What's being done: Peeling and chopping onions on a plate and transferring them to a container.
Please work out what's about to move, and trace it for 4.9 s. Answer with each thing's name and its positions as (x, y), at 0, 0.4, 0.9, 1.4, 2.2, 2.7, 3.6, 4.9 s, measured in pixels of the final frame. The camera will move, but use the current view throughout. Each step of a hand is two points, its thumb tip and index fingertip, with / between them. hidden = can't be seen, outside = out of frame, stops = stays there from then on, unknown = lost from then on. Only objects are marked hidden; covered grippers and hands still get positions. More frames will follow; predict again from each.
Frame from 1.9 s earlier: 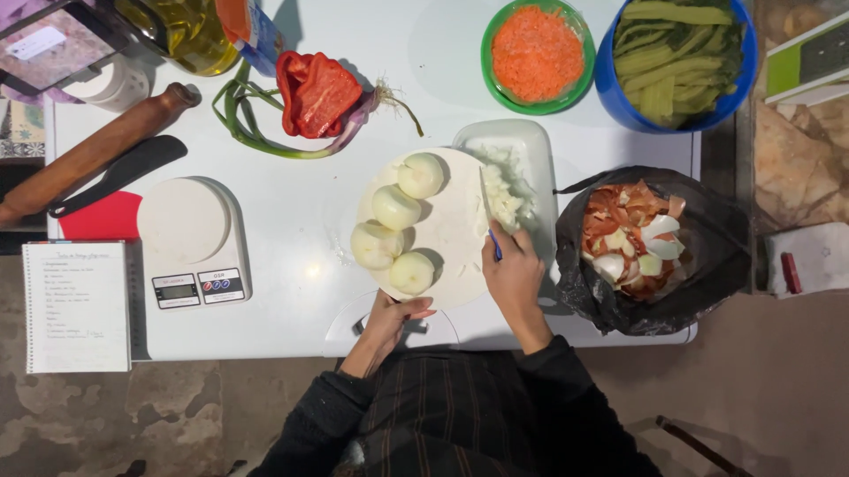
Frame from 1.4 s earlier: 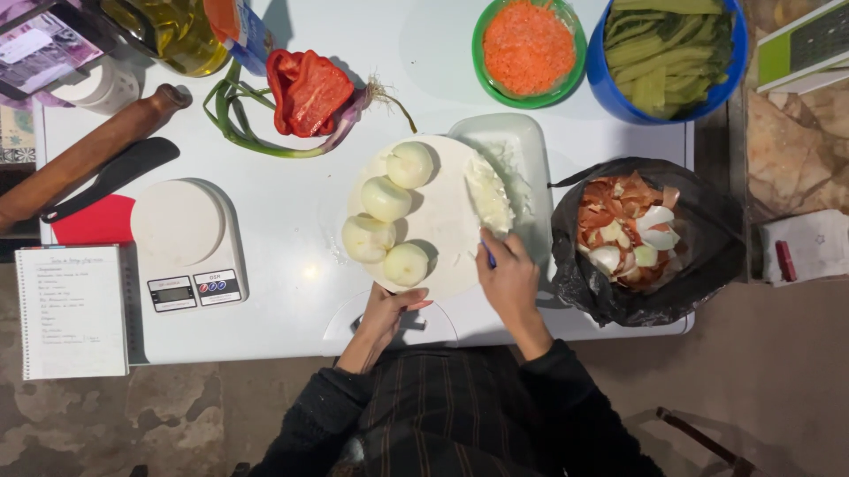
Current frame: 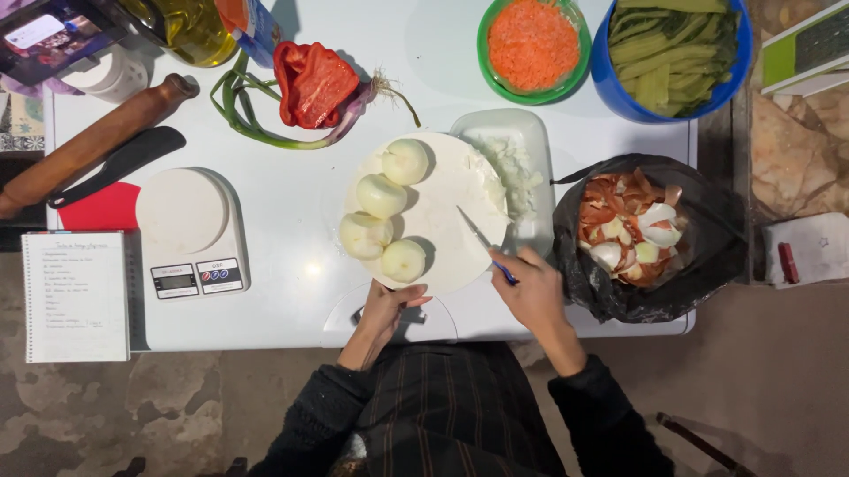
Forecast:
white round plate: (427, 213) (428, 219) (429, 222) (432, 220) (428, 219) (425, 219) (436, 225) (380, 228)
blue-handled knife: (490, 250) (494, 244) (509, 218) (474, 236) (502, 247) (509, 265) (535, 200) (526, 216)
peeled white onion: (403, 260) (406, 262) (407, 264) (407, 263) (402, 264) (401, 262) (405, 265) (354, 265)
left hand: (423, 287)/(413, 259) (422, 291)/(413, 263) (424, 293)/(414, 263) (423, 292)/(415, 264) (420, 292)/(412, 262) (418, 290)/(408, 260) (418, 295)/(411, 265) (363, 292)/(355, 265)
right hand: (496, 269)/(493, 250) (500, 262)/(500, 245) (506, 226)/(508, 209) (475, 253)/(475, 234) (502, 262)/(501, 245) (514, 282)/(512, 263) (544, 220)/(541, 198) (526, 237)/(530, 218)

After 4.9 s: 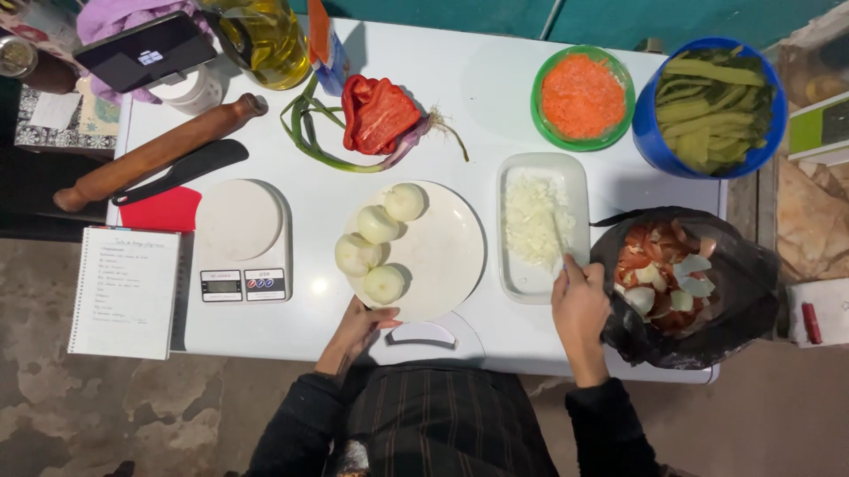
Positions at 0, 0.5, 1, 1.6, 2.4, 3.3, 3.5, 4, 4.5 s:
white round plate: (415, 250) (408, 243) (400, 239) stops
blue-handled knife: (562, 254) (567, 257) (471, 270) (436, 279) (425, 275) (436, 277) (428, 269) (444, 289) (458, 251)
peeled white onion: (385, 284) (368, 265) (361, 266) (422, 263) (423, 259) (422, 257) (420, 258) (415, 254) (408, 254)
left hand: (393, 311)/(384, 284) (375, 293)/(360, 273) (379, 293)/(347, 255) (432, 282)/(406, 254) (423, 281)/(429, 248) (421, 274)/(430, 244) (424, 278)/(432, 245) (415, 271)/(425, 237) (414, 276)/(401, 225)
right hand: (561, 274)/(567, 256) (562, 277)/(572, 262) (479, 295)/(482, 283) (441, 307)/(447, 292) (436, 296)/(444, 285) (443, 302)/(447, 287) (439, 293)/(446, 284) (456, 315)/(465, 290) (442, 273)/(466, 275)

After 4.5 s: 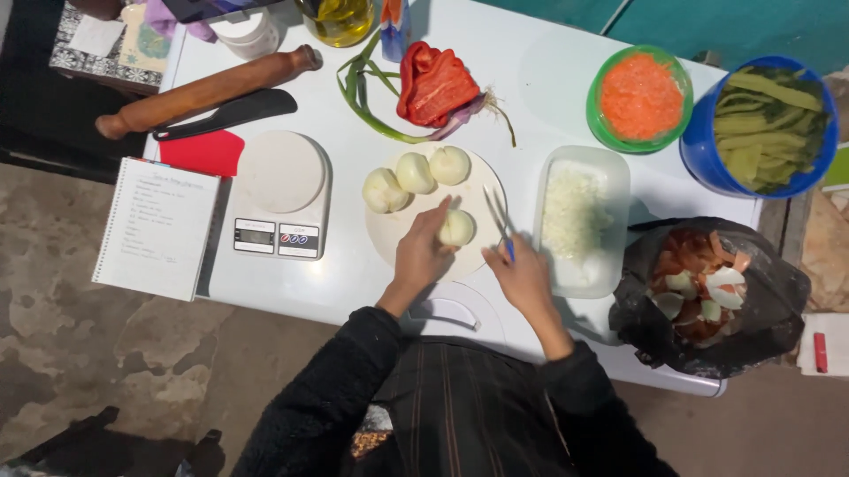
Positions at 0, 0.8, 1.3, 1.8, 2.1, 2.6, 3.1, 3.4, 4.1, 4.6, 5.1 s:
blue-handled knife: (503, 232) (483, 192) (489, 201) (493, 252) (549, 266) (687, 354) (700, 342) (635, 282) (503, 248) (711, 374) (818, 387)
peeled white onion: (456, 228) (429, 222) (418, 225) (456, 245) (501, 262) (635, 301) (642, 316) (549, 302) (462, 292) (632, 307) (733, 333)
left hand: (459, 251)/(455, 198) (409, 230)/(431, 208) (396, 225)/(428, 206) (457, 243)/(454, 222) (508, 269)/(506, 242) (634, 311)/(643, 278) (647, 333)/(650, 291) (561, 317)/(541, 266) (474, 299)/(455, 275) (624, 319)/(649, 289) (718, 336)/(758, 317)
right hand: (484, 252)/(506, 257) (471, 219)/(488, 195) (484, 213)/(486, 195) (494, 250)/(487, 241) (550, 273)/(535, 261) (691, 351)/(674, 334) (668, 324)/(671, 312) (597, 295)/(598, 274) (509, 255)/(500, 243) (693, 361)/(688, 360) (792, 373)/(786, 369)

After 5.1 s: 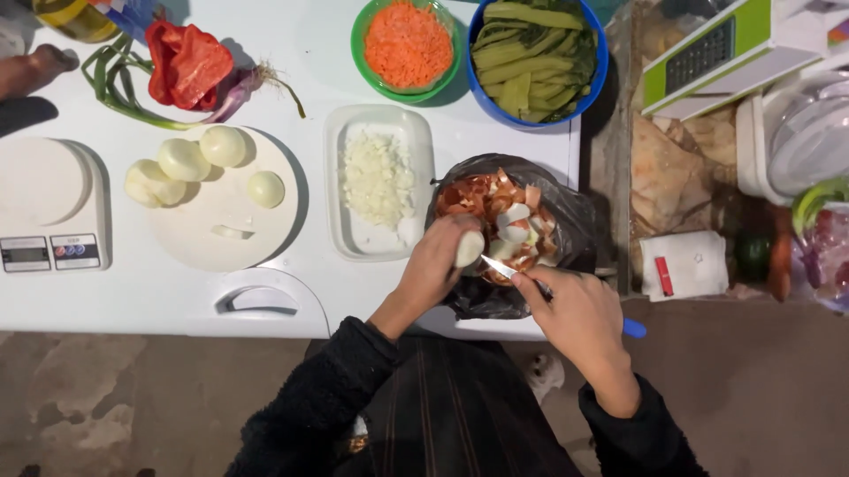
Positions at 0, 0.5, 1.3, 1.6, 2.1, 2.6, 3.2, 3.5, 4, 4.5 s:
blue-handled knife: (547, 288) (562, 286) (562, 282) (576, 292) (561, 268) (537, 269) (533, 274) (530, 277) (534, 281) (538, 283)
peeled white onion: (467, 249) (483, 260) (486, 263) (487, 273) (481, 263) (496, 284) (494, 273) (492, 276) stops
left hand: (464, 257)/(476, 226) (479, 273)/(492, 241) (495, 280)/(486, 216) (491, 291)/(493, 257) (495, 278)/(486, 253) (511, 316)/(517, 275) (503, 306)/(495, 278) (501, 308)/(490, 279) (504, 314)/(495, 287) (505, 313)/(500, 289)
right hand: (515, 277)/(526, 276) (528, 279)/(535, 274) (529, 274)/(532, 271) (530, 284)/(542, 287) (542, 272)/(545, 268) (494, 321)/(501, 255) (488, 295)/(512, 277) (487, 300)/(509, 279) (488, 297)/(509, 283) (502, 298)/(515, 294)

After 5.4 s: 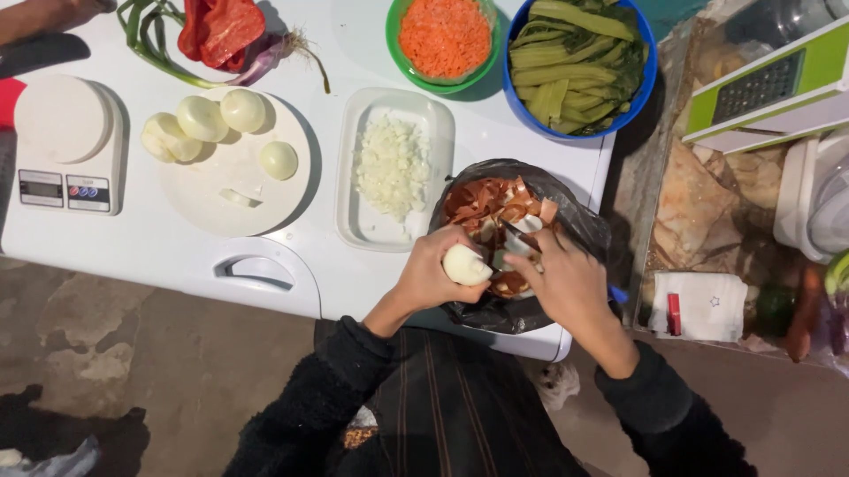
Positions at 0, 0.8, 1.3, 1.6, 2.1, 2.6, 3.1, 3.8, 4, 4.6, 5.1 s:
blue-handled knife: (560, 258) (572, 289) (523, 319) (510, 320) (556, 298) (559, 296) (567, 294) (574, 284) (588, 282) (578, 265) (318, 232)
peeled white onion: (466, 265) (473, 266) (472, 263) (468, 260) (470, 263) (478, 262) (472, 263) (466, 272) (452, 270) (349, 273) (227, 232)
left hand: (487, 286)/(472, 262) (483, 274)/(469, 252) (484, 263)/(472, 249) (486, 263)/(465, 247) (484, 267)/(467, 249) (478, 265)/(470, 248) (491, 268)/(463, 257) (489, 276)/(472, 261) (475, 274)/(456, 259) (368, 279)/(347, 268) (243, 246)/(216, 227)
right hand: (516, 252)/(534, 240) (513, 271)/(538, 287) (510, 279)/(521, 317) (500, 280)/(514, 317) (518, 274)/(542, 308) (526, 267)/(543, 302) (523, 267)/(543, 282) (551, 264)/(551, 257) (555, 248)/(568, 281) (548, 229)/(567, 241) (298, 244)/(311, 232)

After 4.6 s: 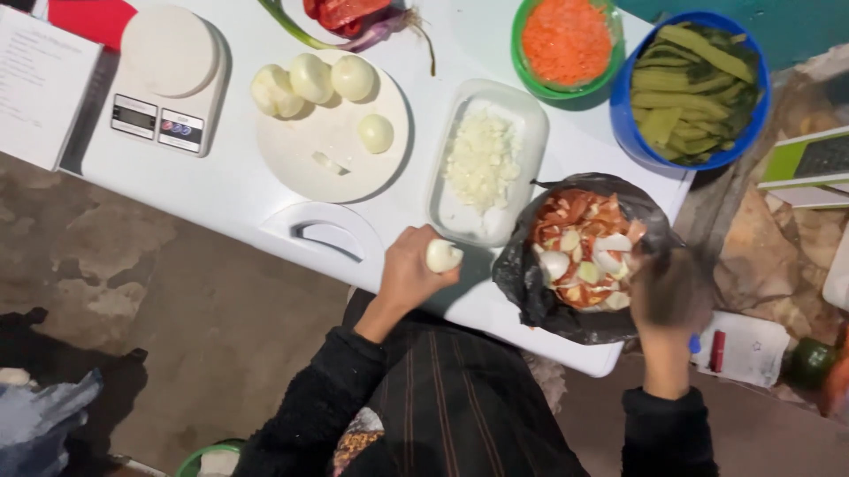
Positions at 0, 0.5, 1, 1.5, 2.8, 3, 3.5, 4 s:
blue-handled knife: (670, 294) (411, 208) (373, 195) (370, 201) (352, 201) (360, 205) (338, 180) (356, 204)
peeled white onion: (442, 256) (314, 189) (310, 161) (321, 156) (321, 154) (323, 154) (322, 152) (331, 160)
left hand: (459, 265)/(441, 250) (327, 206)/(304, 181) (316, 181)/(304, 135) (330, 178)/(315, 140) (326, 175)/(335, 151) (326, 175)/(334, 149) (325, 173)/(313, 135) (333, 175)/(316, 140)
right hand: (647, 253)/(661, 268) (390, 216)/(403, 206) (356, 197)/(359, 190) (362, 202)/(362, 190) (355, 213)/(345, 174) (364, 229)/(355, 198) (335, 194)/(331, 163) (359, 224)/(357, 201)

